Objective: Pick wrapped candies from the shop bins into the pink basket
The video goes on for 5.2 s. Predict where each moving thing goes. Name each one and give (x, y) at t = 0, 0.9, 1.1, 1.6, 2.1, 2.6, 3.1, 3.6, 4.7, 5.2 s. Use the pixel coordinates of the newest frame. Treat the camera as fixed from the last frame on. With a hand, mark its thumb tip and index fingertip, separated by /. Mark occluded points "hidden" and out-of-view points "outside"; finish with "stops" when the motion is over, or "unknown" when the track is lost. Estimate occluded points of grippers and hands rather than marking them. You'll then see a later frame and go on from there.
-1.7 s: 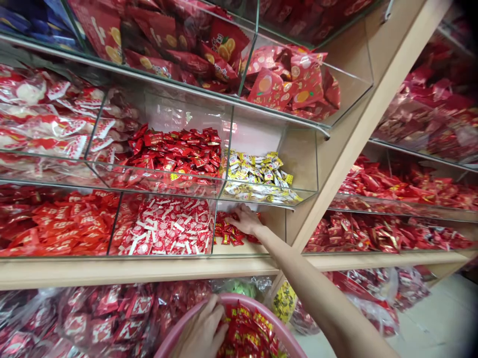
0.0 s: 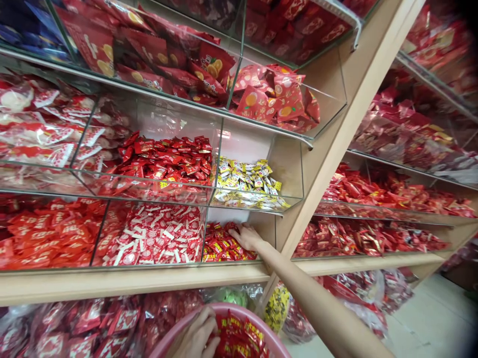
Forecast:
pink plastic basket: (220, 348) (223, 351) (223, 353) outside outside outside outside outside outside outside
handful of red-and-yellow wrapped candies: hidden (235, 242) (232, 240) (226, 237) (227, 236) (224, 238) (219, 243) (219, 244) (231, 336) (250, 339)
left hand: (212, 339)/(219, 333) (215, 345)/(220, 330) (215, 343)/(219, 331) (212, 342)/(219, 334) (213, 343)/(220, 328) (215, 342)/(221, 337) (214, 342)/(220, 342) (214, 340)/(219, 343) (216, 353)/(224, 325) outside
right hand: (229, 230)/(236, 230) (230, 258)/(227, 237) (229, 254)/(227, 238) (223, 250)/(222, 233) (223, 250)/(228, 244) (222, 247)/(227, 243) (213, 254)/(219, 249) (212, 257)/(222, 251) (233, 356)/(236, 349) (254, 350)/(258, 346)

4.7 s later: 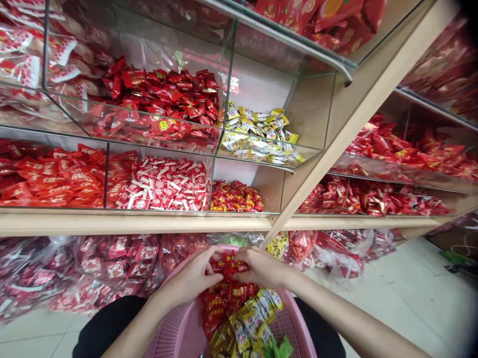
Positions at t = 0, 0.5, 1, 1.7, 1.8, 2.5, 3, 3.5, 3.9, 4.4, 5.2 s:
pink plastic basket: (230, 320) (228, 325) (228, 325) (228, 325) (228, 325) (228, 325) (228, 325) (228, 325) (228, 325) (228, 325) (231, 307)
handful of red-and-yellow wrapped candies: (233, 266) (249, 268) (240, 278) (237, 279) (238, 278) (239, 274) (239, 273) hidden hidden hidden hidden
left hand: (221, 275)/(227, 258) (224, 290)/(222, 289) (230, 332)/(235, 324) (234, 323)/(235, 315) (235, 327)/(236, 321) (238, 325)/(241, 306) (238, 320)/(243, 302) (238, 319)/(244, 303) (241, 319)/(248, 302) (241, 319)/(247, 306) (205, 249)/(207, 249)
right hand: (235, 277)/(237, 274) (252, 275)/(255, 272) (246, 297)/(245, 287) (242, 294)/(239, 283) (242, 291)/(240, 280) (242, 283)/(243, 270) (249, 268)/(251, 261) (243, 270)/(246, 263) (257, 266)/(258, 268) (260, 268)/(258, 271) (256, 199)/(253, 199)

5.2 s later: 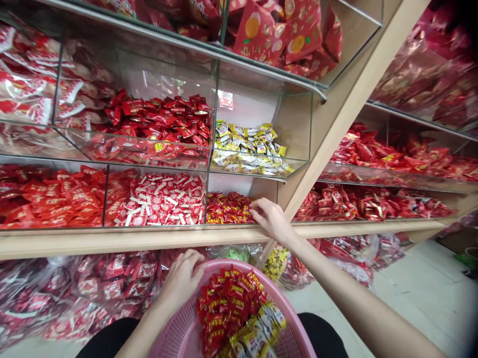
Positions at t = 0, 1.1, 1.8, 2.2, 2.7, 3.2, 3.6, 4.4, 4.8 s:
pink plastic basket: (232, 326) (230, 318) (229, 317) (227, 318) (229, 317) (228, 319) (228, 320) (231, 334) (228, 341)
handful of red-and-yellow wrapped candies: hidden (234, 203) hidden hidden (234, 204) (233, 207) (234, 208) (245, 208) (230, 279)
left hand: (204, 263)/(205, 264) (204, 279)/(204, 262) (203, 280)/(202, 262) (204, 279)/(202, 261) (202, 280)/(202, 262) (203, 280)/(203, 261) (204, 280)/(204, 263) (204, 279)/(204, 261) (201, 279)/(217, 260)
right hand: (251, 210)/(249, 210) (237, 211)/(233, 204) (234, 214)/(230, 205) (234, 214)/(231, 201) (232, 215)/(237, 209) (232, 226)/(232, 211) (235, 225)/(236, 218) (234, 217)/(246, 214) (228, 291)/(225, 278)

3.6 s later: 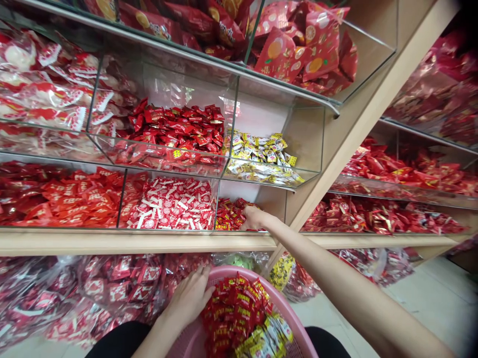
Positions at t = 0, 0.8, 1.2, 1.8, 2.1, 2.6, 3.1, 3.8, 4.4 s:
pink plastic basket: (235, 330) (238, 345) (237, 351) (234, 350) (233, 350) (235, 351) (236, 351) (237, 351) (230, 345)
handful of red-and-yellow wrapped candies: (242, 214) (256, 215) (239, 287) (232, 291) (237, 272) (236, 287) (226, 294) (224, 293) (243, 274)
left hand: (211, 286)/(210, 268) (212, 285)/(211, 266) (210, 285)/(226, 266) (219, 312)/(216, 309) (215, 307)/(213, 304) (216, 307)/(213, 310) unknown
right hand: (244, 231)/(244, 225) (245, 224)/(256, 221) (236, 299)/(233, 286) (232, 307)/(233, 299) (232, 284)/(238, 280) (234, 297)/(231, 288) (227, 305)/(227, 298) (221, 303)/(222, 294) (236, 278)/(235, 270)

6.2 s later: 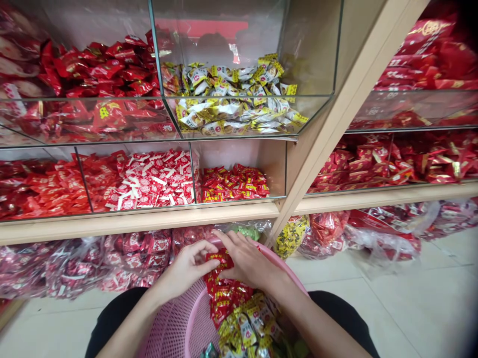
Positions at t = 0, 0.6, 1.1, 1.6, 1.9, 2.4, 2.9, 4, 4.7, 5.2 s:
pink plastic basket: (227, 314) (226, 314) (228, 312) (228, 312) (228, 307) (231, 298) stops
left hand: (219, 261)/(219, 255) (213, 269)/(211, 265) (218, 272)/(216, 270) (222, 271)/(219, 269) (215, 250)/(208, 259) (208, 249)/(204, 254) (208, 248)/(205, 254) (208, 251)/(207, 253) stops
right hand: (222, 276)/(215, 231) (230, 277)/(221, 234) (229, 283)/(222, 234) unknown

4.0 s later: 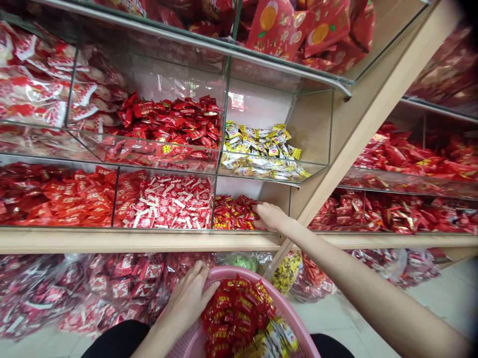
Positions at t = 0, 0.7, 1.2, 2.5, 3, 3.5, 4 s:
pink plastic basket: (239, 331) (239, 333) (239, 334) (237, 332) (236, 333) (238, 345) outside
handful of red-and-yellow wrapped candies: (255, 214) (253, 218) (253, 218) (254, 212) (253, 212) (255, 206) (240, 290)
left hand: (216, 280)/(212, 283) (215, 282)/(213, 282) (215, 282)/(213, 284) (215, 284)/(213, 281) (214, 285)/(213, 283) (214, 283)/(213, 281) (222, 285)/(227, 281)
right hand: (256, 221)/(257, 217) (250, 231)/(255, 216) (250, 231)/(254, 220) (258, 219)/(252, 211) (257, 218)/(254, 212) (253, 212)/(256, 208) (240, 301)/(241, 295)

